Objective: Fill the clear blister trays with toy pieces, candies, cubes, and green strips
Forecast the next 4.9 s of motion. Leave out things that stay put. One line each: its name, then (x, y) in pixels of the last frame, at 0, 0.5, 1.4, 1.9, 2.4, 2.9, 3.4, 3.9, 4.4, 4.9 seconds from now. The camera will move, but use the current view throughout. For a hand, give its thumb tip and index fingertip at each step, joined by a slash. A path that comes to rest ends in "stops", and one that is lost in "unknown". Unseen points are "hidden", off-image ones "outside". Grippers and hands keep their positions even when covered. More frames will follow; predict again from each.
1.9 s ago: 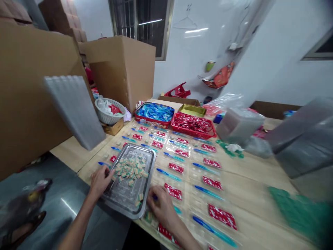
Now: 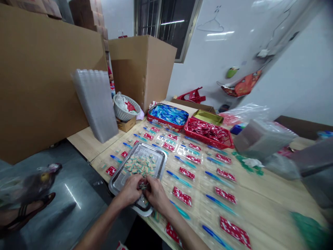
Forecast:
stack of green and tan toy pieces: (143, 184) (144, 184) (144, 187) (145, 188) (144, 184) (145, 187) (181, 162) (175, 164) (174, 167) (173, 166)
left hand: (139, 190)/(143, 186) (139, 189)/(145, 186) (140, 192)/(144, 191) (140, 192)/(145, 190) (140, 191)/(147, 179) (140, 192)/(148, 181) (142, 187)/(143, 174) (142, 185)/(142, 177) (141, 190)/(144, 191) (141, 199)/(144, 197)
right hand: (149, 192)/(144, 186) (151, 191)/(144, 185) (150, 189)/(146, 191) (153, 195)/(148, 192) (147, 191)/(143, 191) (148, 193)/(143, 193) (178, 164)/(179, 163) (178, 165)/(175, 165) (178, 164)/(175, 165) (153, 194)/(151, 194)

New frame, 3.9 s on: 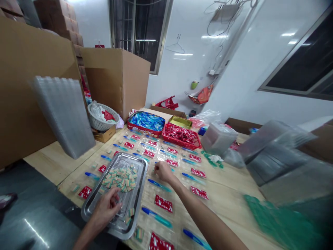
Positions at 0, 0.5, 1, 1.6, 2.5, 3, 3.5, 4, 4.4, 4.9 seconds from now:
left hand: (120, 203)/(121, 192) (120, 209)/(123, 210) (121, 219)/(124, 216) (114, 213)/(120, 209) (113, 209)/(119, 207) (118, 210)/(120, 210) (118, 213)/(121, 210) (119, 210)/(124, 206) (118, 210)/(123, 206) (118, 213)/(123, 210)
right hand: (158, 171)/(155, 172) (157, 171)/(155, 172) (133, 210)/(132, 211) (127, 203)/(123, 206) (124, 184)/(121, 185) (128, 196)/(125, 196) (128, 215)/(122, 211) (129, 212)/(122, 206) (127, 211)/(121, 204) (128, 213)/(123, 209)

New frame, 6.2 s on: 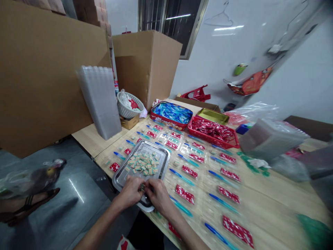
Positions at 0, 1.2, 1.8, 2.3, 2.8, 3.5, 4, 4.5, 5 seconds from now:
stack of green and tan toy pieces: (143, 187) (145, 188) (174, 177) (169, 182) (168, 183) hidden hidden hidden (168, 183)
stack of green and tan toy pieces: hidden hidden hidden hidden hidden hidden (147, 174) (146, 181) (143, 187)
left hand: (140, 192)/(143, 191) (140, 190)/(141, 193) (144, 186)/(146, 185) (144, 185)/(144, 184) (138, 179)/(140, 180) (144, 172)/(145, 174) (139, 173)/(142, 176) (144, 186)/(147, 185) (139, 191)/(145, 189)
right hand: (149, 189)/(146, 191) (147, 191)/(144, 194) (176, 180)/(174, 179) (172, 184)/(170, 187) (172, 180)/(169, 183) (154, 172)/(153, 170) (152, 177)/(150, 176) (148, 184)/(147, 183) (149, 191)/(145, 189)

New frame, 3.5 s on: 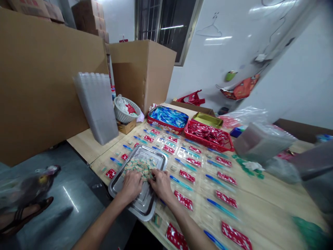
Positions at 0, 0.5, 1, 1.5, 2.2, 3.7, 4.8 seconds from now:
stack of green and tan toy pieces: hidden (144, 180) (142, 187) (140, 195) stops
left hand: (141, 178)/(142, 181) (136, 179)/(139, 182) (141, 193)/(144, 192) (136, 199)/(142, 197) (134, 200)/(138, 198) (135, 202)/(141, 196) (135, 201)/(141, 199)
right hand: (151, 177)/(150, 176) (149, 183)/(147, 182) (145, 191)/(143, 190) (146, 198)/(142, 196) (146, 201)/(140, 198) (146, 203)/(139, 196) (145, 203)/(139, 194)

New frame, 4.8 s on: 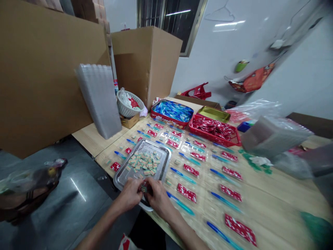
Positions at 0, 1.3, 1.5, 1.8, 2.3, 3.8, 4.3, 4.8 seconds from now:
stack of green and tan toy pieces: (144, 187) (145, 185) (146, 181) (149, 181) (151, 179) (217, 209) (217, 215) (218, 217)
left hand: (140, 192)/(145, 191) (143, 189)/(146, 188) (146, 185)/(145, 183) (150, 184)/(148, 184) (154, 184)/(148, 179) (158, 189)/(151, 183) (154, 186)/(148, 182) (153, 185)/(147, 181)
right hand: (149, 194)/(144, 186) (149, 195)/(145, 182) (147, 189)/(147, 182) (150, 185)/(149, 182) (154, 184)/(154, 182) (223, 214)/(218, 215) (223, 213)/(222, 220) (225, 216)/(220, 220)

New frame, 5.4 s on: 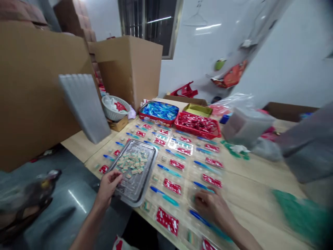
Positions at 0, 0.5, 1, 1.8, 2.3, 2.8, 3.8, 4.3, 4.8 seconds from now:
stack of green and tan toy pieces: hidden hidden (134, 171) (134, 173) (134, 174) (135, 175) (132, 183) stops
left hand: (123, 175)/(122, 176) (127, 176)/(131, 176) (129, 174)/(133, 173) (129, 179)/(132, 175) (128, 181)/(130, 181) (132, 182)/(132, 182) (127, 188)/(130, 187) stops
right hand: (199, 198)/(198, 205) (143, 172)/(144, 172) (142, 172)/(139, 171) (140, 174)/(134, 172) (141, 176)/(136, 172) (142, 176)/(137, 173) (136, 187)/(132, 184) (137, 189)/(133, 186) (138, 188)/(134, 186)

